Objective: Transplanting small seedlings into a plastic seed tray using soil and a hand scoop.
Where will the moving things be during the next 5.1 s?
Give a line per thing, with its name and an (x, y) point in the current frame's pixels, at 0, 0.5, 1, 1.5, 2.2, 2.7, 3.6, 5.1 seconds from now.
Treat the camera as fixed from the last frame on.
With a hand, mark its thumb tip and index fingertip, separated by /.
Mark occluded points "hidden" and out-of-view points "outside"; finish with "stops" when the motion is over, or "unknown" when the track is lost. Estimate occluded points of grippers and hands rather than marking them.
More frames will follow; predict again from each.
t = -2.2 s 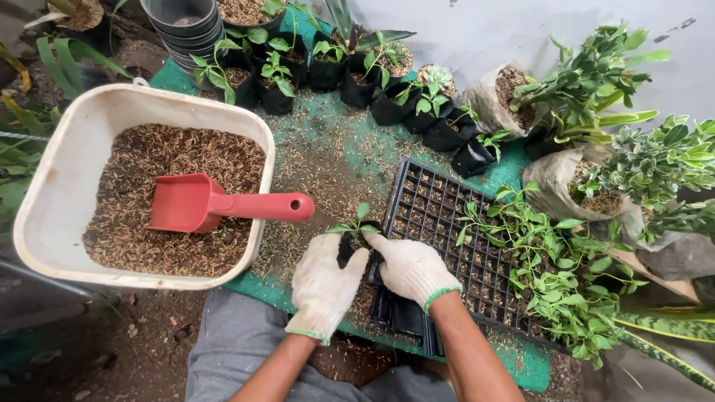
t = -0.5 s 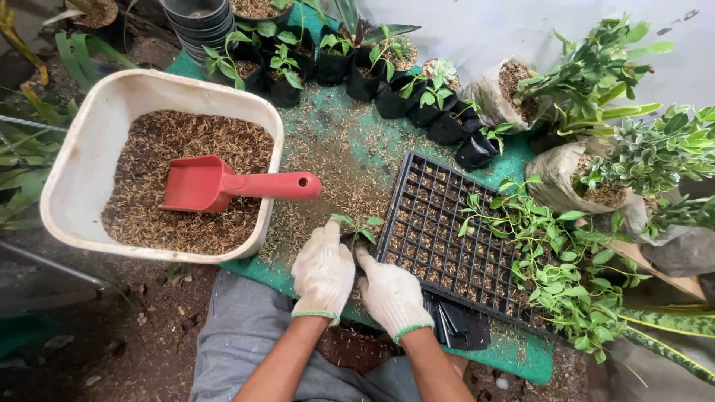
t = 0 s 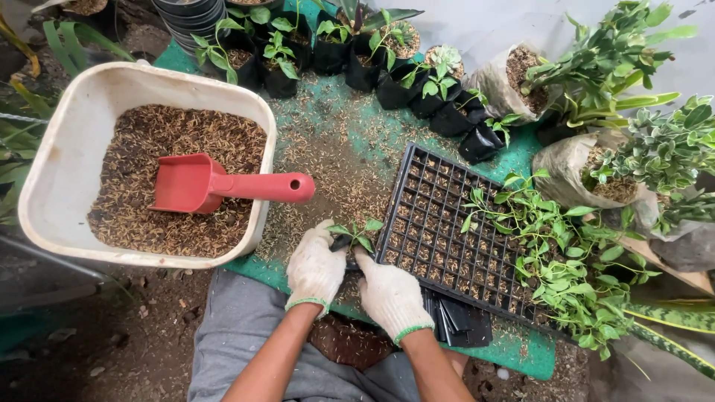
left hand: (345, 243)/(336, 234) (342, 247)/(332, 221) (338, 238)/(341, 243) (337, 246)/(330, 240) (337, 250)/(338, 226) (332, 243)/(333, 223) (335, 246)/(337, 222) (328, 240)/(332, 228)
right hand: (364, 280)/(357, 249) (363, 276)/(358, 252) (362, 272)/(349, 247) (355, 282)/(346, 253) (363, 281)/(352, 256) (369, 268)/(364, 250) (360, 279)/(349, 252) (358, 273)/(357, 264)

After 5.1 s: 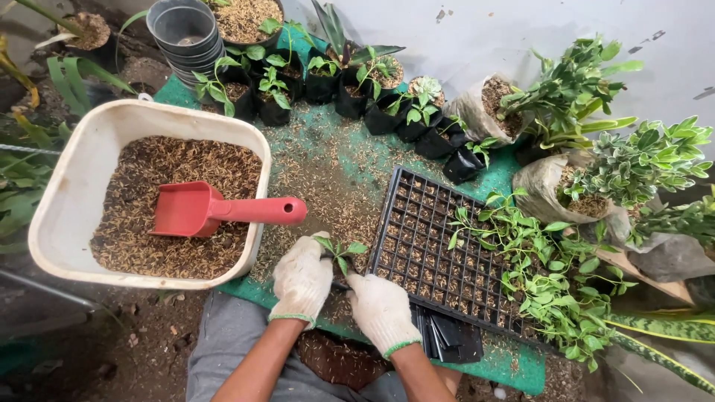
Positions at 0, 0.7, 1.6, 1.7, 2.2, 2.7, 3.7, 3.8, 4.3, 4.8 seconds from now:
black nursery bag with planted seedling: (341, 267) (350, 236) (310, 108) stops
black plastic nursery bag: hidden hidden hidden hidden (404, 321) (404, 321) (401, 321) (401, 324) (379, 321) (360, 286)
left hand: (321, 259)/(326, 248) (320, 220)/(306, 198) (316, 232)/(310, 203) (314, 234)/(310, 208) (336, 268)/(320, 232) (383, 342)/(386, 305) (382, 324)/(374, 289) (379, 327)/(375, 317) (359, 318)/(364, 305) (359, 322)/(326, 251)
right hand: (351, 291)/(350, 283) (368, 248)/(360, 244) (330, 142)/(331, 126) (329, 189)/(335, 176) (343, 298)/(344, 279) (428, 351)/(435, 330) (424, 336)/(419, 334) (428, 336)/(424, 334) (387, 325)/(391, 334) (386, 281)/(382, 282)

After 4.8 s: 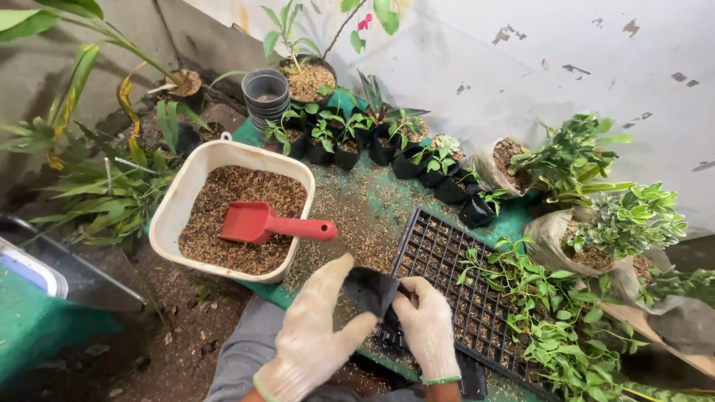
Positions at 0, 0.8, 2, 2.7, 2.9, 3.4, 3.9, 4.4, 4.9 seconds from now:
black plastic nursery bag: (371, 291) (342, 292) (192, 187) (204, 185) (207, 182) (204, 181) (195, 189) (230, 195) (228, 193)
red hand scoop: (264, 223) (264, 223) (281, 172) (249, 226) (249, 230) (255, 222) (321, 180) (304, 190) (264, 170)
left hand: (367, 318)/(347, 258) (314, 302)/(321, 248) (182, 202)/(177, 175) (191, 207)/(184, 178) (189, 208)/(188, 175) (190, 211)/(178, 174) (171, 214)/(190, 185) (220, 221)/(237, 184) (240, 211)/(242, 151)
right hand: (393, 289)/(389, 292) (362, 277)/(353, 254) (307, 180)/(305, 173) (262, 234)/(272, 223) (258, 236)/(265, 241) (263, 234)/(282, 238) (348, 208)/(339, 201) (334, 210)/(350, 204) (323, 185)/(313, 177)

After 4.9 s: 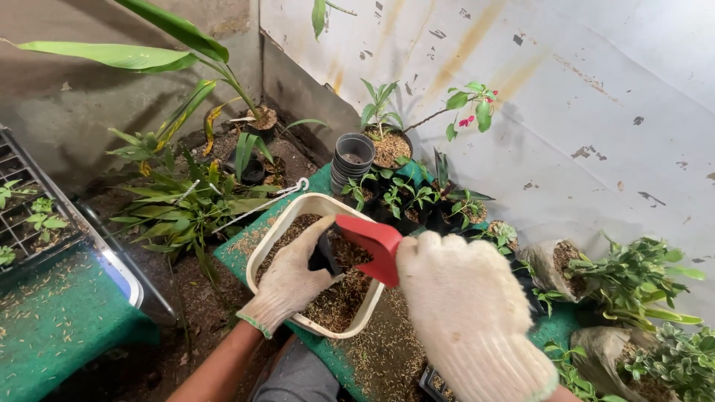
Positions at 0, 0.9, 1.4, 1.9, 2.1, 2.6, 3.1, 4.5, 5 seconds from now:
black plastic nursery bag: (327, 254) (311, 273) (312, 284) (340, 268) (434, 300) (425, 351) (420, 350) (426, 344) (427, 348)
red hand scoop: (374, 246) (337, 272) stops
left hand: (335, 273)/(346, 218) (314, 246)/(313, 226) (290, 257)/(299, 264) (323, 237)/(319, 254) (418, 275)/(399, 290) (418, 328)/(413, 329) (420, 340)/(414, 344) (416, 331)/(411, 333) (413, 346)/(406, 335)
right hand: (434, 276)/(423, 265) (347, 271)/(337, 264) (345, 296)/(330, 287) (364, 281)/(355, 266) (471, 315)/(458, 301) (437, 356)/(431, 344) (429, 366)/(416, 351) (432, 349)/(430, 330) outside/(433, 385)

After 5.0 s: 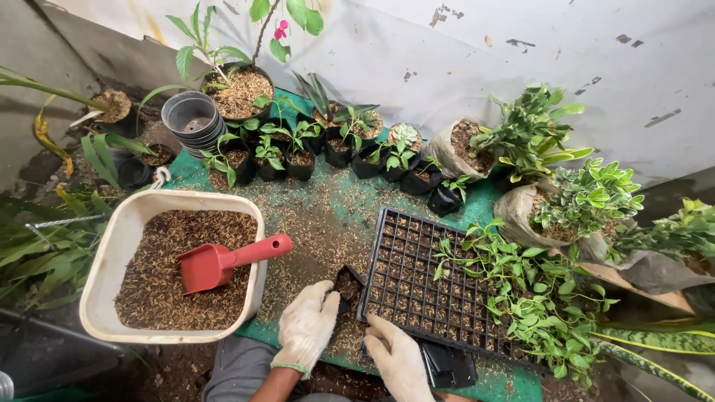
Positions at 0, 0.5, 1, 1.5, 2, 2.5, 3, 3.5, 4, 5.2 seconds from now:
black plastic nursery bag: (349, 287) (350, 279) (348, 293) (331, 298) (331, 298) (331, 298) (331, 298) (331, 298) (331, 298) (355, 289)
red hand scoop: (219, 264) (219, 264) (219, 264) (219, 264) (216, 275) (297, 284) (282, 291) (352, 261) (405, 301) (384, 296)
white plastic tub of soil mix: (175, 266) (175, 266) (175, 266) (175, 266) (196, 262) (266, 268) (269, 264) (213, 260) (191, 262) (191, 262)
left hand: (333, 293)/(330, 282) (337, 282)/(335, 282) (336, 287)/(330, 278) (311, 308)/(315, 284) (122, 250)/(105, 225) (203, 258)/(209, 222) (210, 255)/(215, 225) (137, 241)/(130, 218) (315, 333)/(323, 317) (345, 297)/(347, 272)
right hand: (368, 335)/(368, 315) (357, 298)/(354, 289) (358, 308)/(357, 286) (359, 289)/(367, 263) (245, 293)/(254, 274) (337, 316)/(329, 291) (309, 323)/(304, 300) (379, 315)/(379, 283) (430, 352)/(434, 321) (418, 324)/(412, 314)

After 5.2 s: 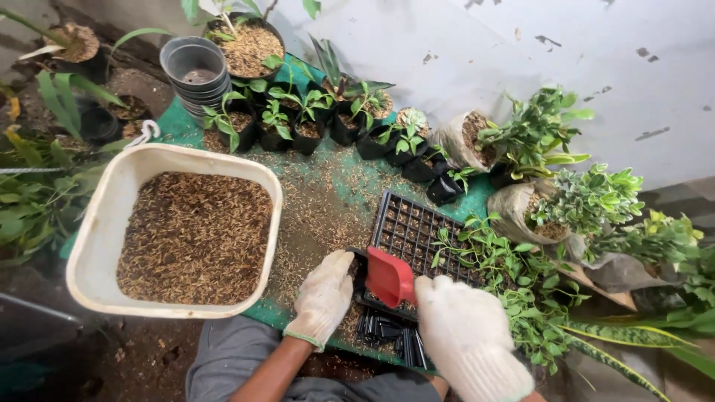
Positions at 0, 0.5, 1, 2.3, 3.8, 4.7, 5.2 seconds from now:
black plastic nursery bag: (357, 270) (358, 269) (359, 267) (363, 272) (353, 276) (344, 265) (349, 265)
red hand scoop: (391, 279) (234, 228) (228, 227) stops
small green seedling: hidden hidden hidden hidden (394, 264) (343, 248) (354, 261)
left hand: (346, 278)/(349, 253) (347, 276)/(349, 255) (349, 283)/(351, 258) (353, 280)/(340, 253) (343, 277)/(331, 248) (338, 259)/(338, 246) (335, 262)/(337, 245)
right hand: (437, 308)/(428, 299) (285, 254)/(288, 217) (365, 291)/(354, 272) (481, 342)/(476, 334) (378, 272)/(370, 276) (344, 265)/(349, 263) (367, 282)/(362, 270)

